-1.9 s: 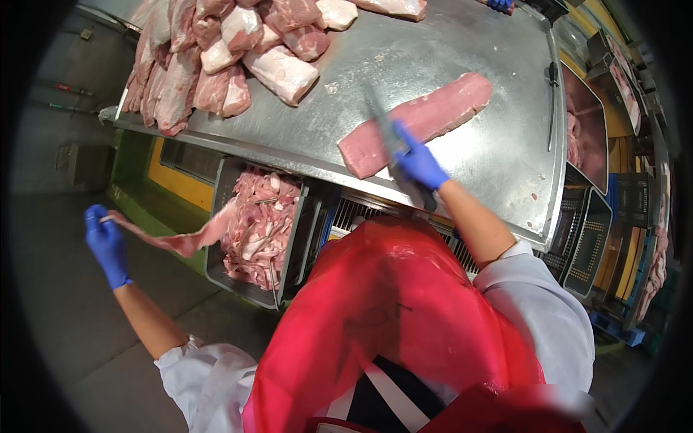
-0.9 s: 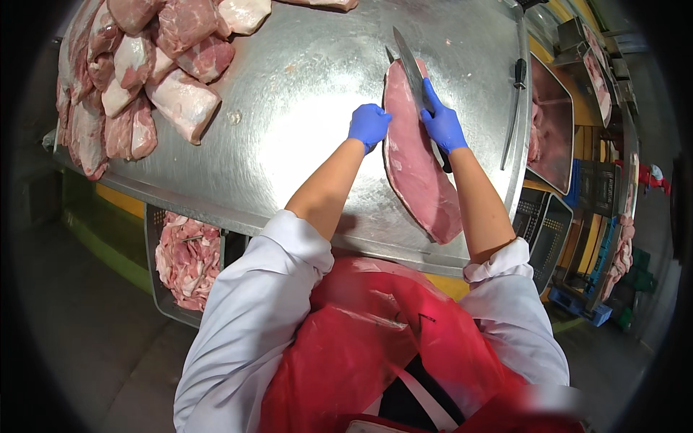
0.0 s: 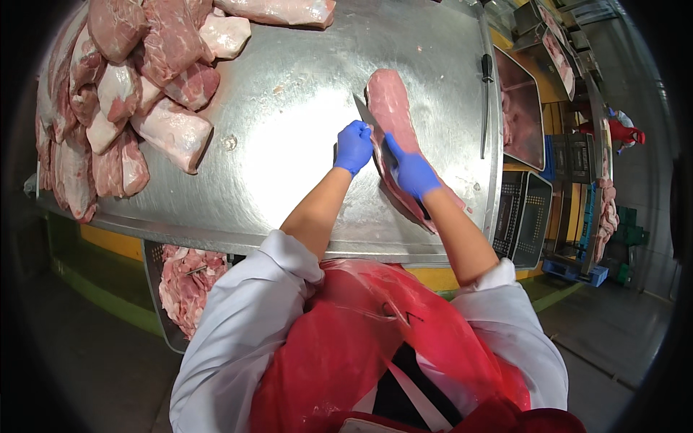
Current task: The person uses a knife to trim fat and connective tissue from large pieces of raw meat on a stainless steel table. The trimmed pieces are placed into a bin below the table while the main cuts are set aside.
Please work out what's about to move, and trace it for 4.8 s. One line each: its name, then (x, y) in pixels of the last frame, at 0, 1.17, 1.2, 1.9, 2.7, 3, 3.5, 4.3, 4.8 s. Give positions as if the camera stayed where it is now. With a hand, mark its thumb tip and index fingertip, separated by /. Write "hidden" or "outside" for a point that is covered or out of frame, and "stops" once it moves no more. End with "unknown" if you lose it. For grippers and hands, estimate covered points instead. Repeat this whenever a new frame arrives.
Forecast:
black-handled butcher knife: (382, 148) (411, 176) (415, 176) (410, 180) (436, 227) (474, 225) (417, 192) (444, 230) (460, 195)
lean pink pork loin: (401, 141) (411, 163) (411, 163) (406, 157) (401, 158) stops
thin fat trimming: (375, 152) (331, 207) (336, 208) (336, 208) (336, 208) (336, 208) (336, 208) (336, 208) (329, 208)
short meat trimming: hidden hidden hidden hidden (406, 207) (404, 207) (403, 209) (408, 227) (330, 224)
left hand: (370, 127)/(368, 133) (382, 206)/(374, 190) (392, 206)/(384, 190) (398, 196)/(399, 199) (396, 200)/(399, 203) (408, 203)/(395, 195) (400, 202)/(398, 207) (393, 228)/(388, 228) (317, 214)/(314, 208)
right hand: (397, 163)/(391, 134) (429, 205)/(427, 181) (429, 202)/(428, 177) (428, 205)/(424, 179) (455, 242)/(442, 219) (481, 242)/(483, 217) (430, 215)/(428, 190) (463, 253)/(454, 232) (464, 222)/(465, 194)

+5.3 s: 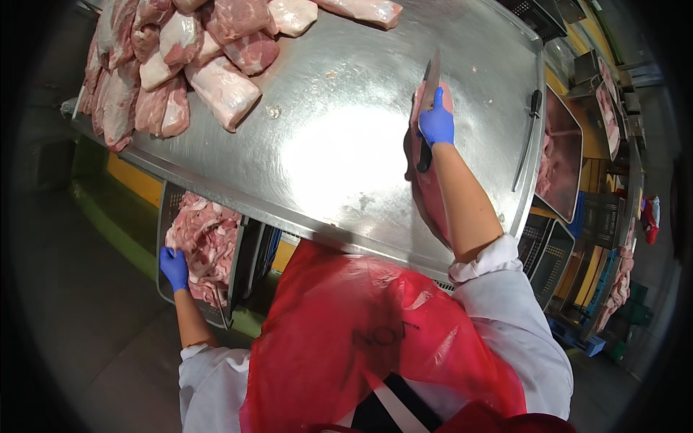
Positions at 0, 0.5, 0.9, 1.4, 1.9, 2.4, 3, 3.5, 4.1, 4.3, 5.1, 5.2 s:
black-handled butcher knife: (429, 106) (429, 218) (448, 155) (411, 164) (401, 125) (429, 210) (448, 193) (470, 169) (424, 258) (459, 278) (495, 286) (506, 271)
lean pink pork loin: (428, 173) (428, 173) (433, 155) (433, 159) (436, 157) (434, 161) (432, 165) (438, 171) (378, 126) (489, 148) hidden hidden
small meat scrap: hidden hidden hidden (401, 115) (385, 111) (321, 103) hidden hidden hidden hidden hidden hidden
half piece of lean pork loin: hidden hidden hidden hidden hidden hidden hidden hidden (460, 200) (460, 200) (592, 183) hidden
left hand: (178, 252)/(175, 252) (320, 125)/(316, 110) (407, 110)/(400, 112) (397, 104)/(390, 106) (374, 106)/(369, 110) (319, 102)/(320, 104) (385, 128)/(405, 103) (419, 166)/(425, 152) (377, 130)/(379, 112) (499, 123)/(496, 121) (618, 139)/(614, 135) (647, 157)/(646, 144)
right hand: (430, 97)/(435, 87) (436, 249)/(442, 207) (442, 177)/(463, 145) (420, 196)/(422, 158) (409, 153)/(410, 119) (432, 228)/(440, 197) (442, 211)/(451, 202) (459, 185)/(465, 180) (417, 283)/(425, 274) (444, 296)/(448, 293) (487, 299)/(491, 294) (496, 288)/(502, 281)

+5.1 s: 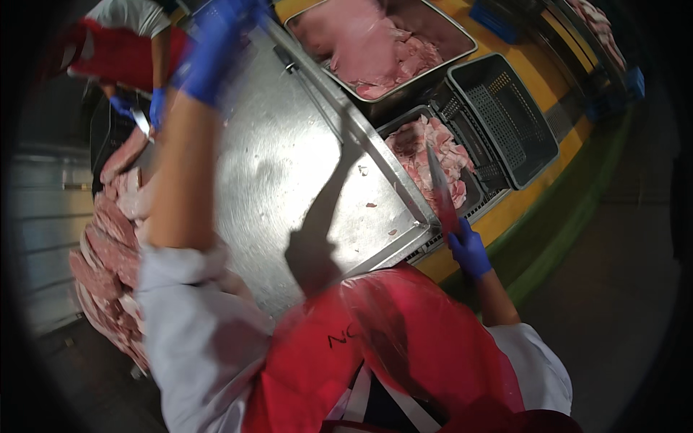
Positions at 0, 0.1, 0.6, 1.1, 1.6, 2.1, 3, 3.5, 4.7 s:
black-handled butcher knife: (446, 214) (436, 194) (365, 181) (320, 208) (311, 238) (312, 245) (356, 225) (372, 207) (247, 178)
fat-capped pork loin: (92, 276) (92, 276) (92, 276) (92, 276) (91, 282) (90, 281) (239, 295) (247, 232) (240, 230)
left hand: (253, 8)/(263, 4) (191, 7)/outside (338, 252)/(331, 240) unknown
right hand: (450, 234)/(452, 223) (443, 221)/(444, 205) (374, 200)/(372, 185) (337, 224)/(332, 208) (326, 260)/(320, 244) (326, 264)/(322, 249) (371, 247)/(368, 227) (376, 233)/(379, 211) (252, 185)/(242, 161)

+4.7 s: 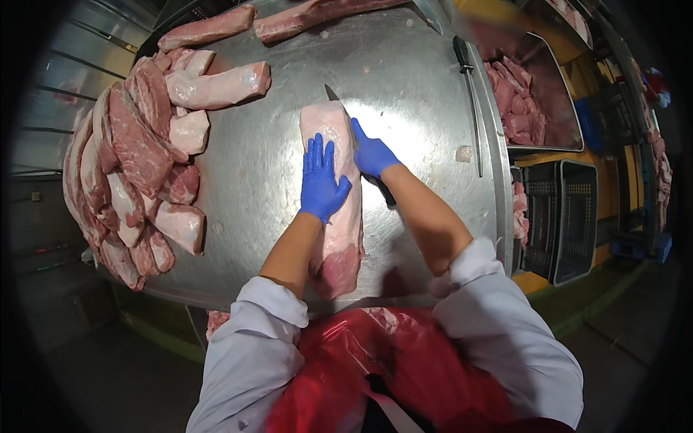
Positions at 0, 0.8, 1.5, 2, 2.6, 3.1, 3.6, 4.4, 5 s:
black-handled butcher knife: (356, 141) (361, 194) (398, 305) (468, 277) (407, 199) (348, 236) (321, 283) (293, 322) (375, 215)
fat-capped pork loin: (335, 198) (328, 181) (328, 167) (316, 196) (321, 208) (336, 215) (325, 234) (317, 231) (318, 224)
long reddish meat strip: hidden hidden hidden hidden (302, 161) (287, 194) (213, 286) (175, 415) hidden
left hand: (346, 179)/(331, 143) (340, 201)/(328, 163) (354, 191)/(323, 150) (304, 209)/(313, 191) (309, 144)/(309, 134) (273, 169)/(272, 138) (145, 268)/(131, 235) unknown
right hand: (360, 153)/(359, 121) (366, 208)/(363, 171) (414, 326)/(410, 296) (468, 301)/(482, 268) (403, 211)/(416, 171) (350, 241)/(336, 205) (339, 291)/(314, 267) (317, 321)/(285, 311) (380, 235)/(383, 196)

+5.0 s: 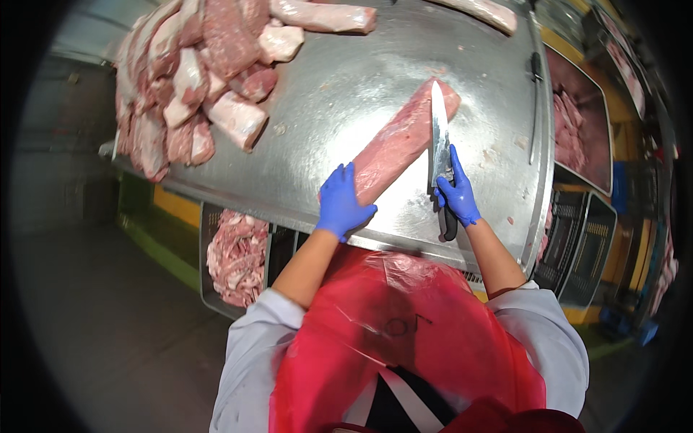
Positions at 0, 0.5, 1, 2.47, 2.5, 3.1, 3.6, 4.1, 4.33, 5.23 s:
black-handled butcher knife: (442, 160) (493, 230) (508, 239) (471, 183) (471, 193) (438, 138) (435, 180) (418, 195) (396, 183) (352, 162)
fat-capped pork loin: (393, 146) (385, 126) (410, 137) (406, 134) (404, 138) (404, 132) (403, 131) (402, 134) (393, 133) (395, 130)
long strip of fat and silverskin: hidden hidden hidden (455, 116) (455, 118) (451, 111) (437, 110) (430, 107) (416, 105) (364, 98)
left hand: (360, 203)/(336, 168) (373, 95)/(427, 52) (397, 158)/(396, 128) (461, 105)/(456, 107) (462, 106)/(457, 109) (462, 92)/(462, 93) (444, 74)/(447, 75) (436, 50)/(440, 50) (426, 34)/(431, 35) outside
right hand: (441, 180)/(454, 148) (478, 246)/(504, 227) (494, 255)/(520, 237) (471, 192)/(470, 157) (470, 193)/(470, 159) (443, 159)/(444, 128) (434, 185)/(433, 151) (420, 202)/(418, 165) (401, 192)/(404, 157) (350, 166)/(355, 137)

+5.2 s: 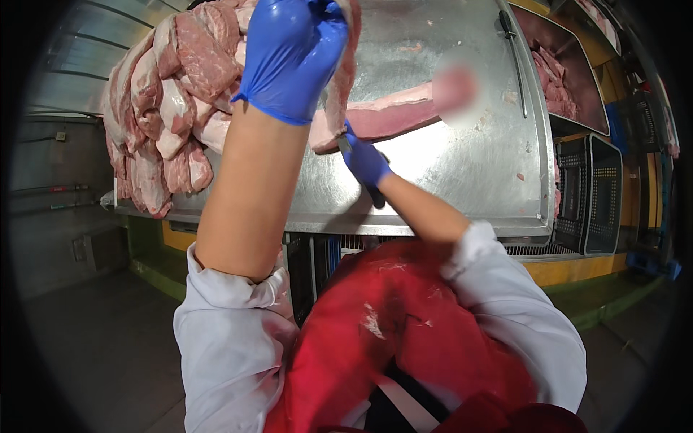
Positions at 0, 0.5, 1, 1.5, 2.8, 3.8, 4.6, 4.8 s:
black-handled butcher knife: (350, 155) (320, 181) (337, 191) (541, 236) (449, 181) (432, 161) (518, 166) (531, 192)
long strip of fat and silverskin: (343, 70) (298, 52) outside (434, 153) (424, 178) (448, 218) (293, 198) (337, 169)
thin pink meat slice: hidden hidden hidden hidden (451, 147) (423, 140) (500, 140) (529, 167)
right hand: (349, 159)/(347, 130) (322, 197)/(326, 160) (357, 212)/(345, 188) (531, 264)/(539, 241) (465, 201)/(457, 180) (446, 178)/(437, 157) (529, 182)/(519, 171) (545, 201)/(531, 206)

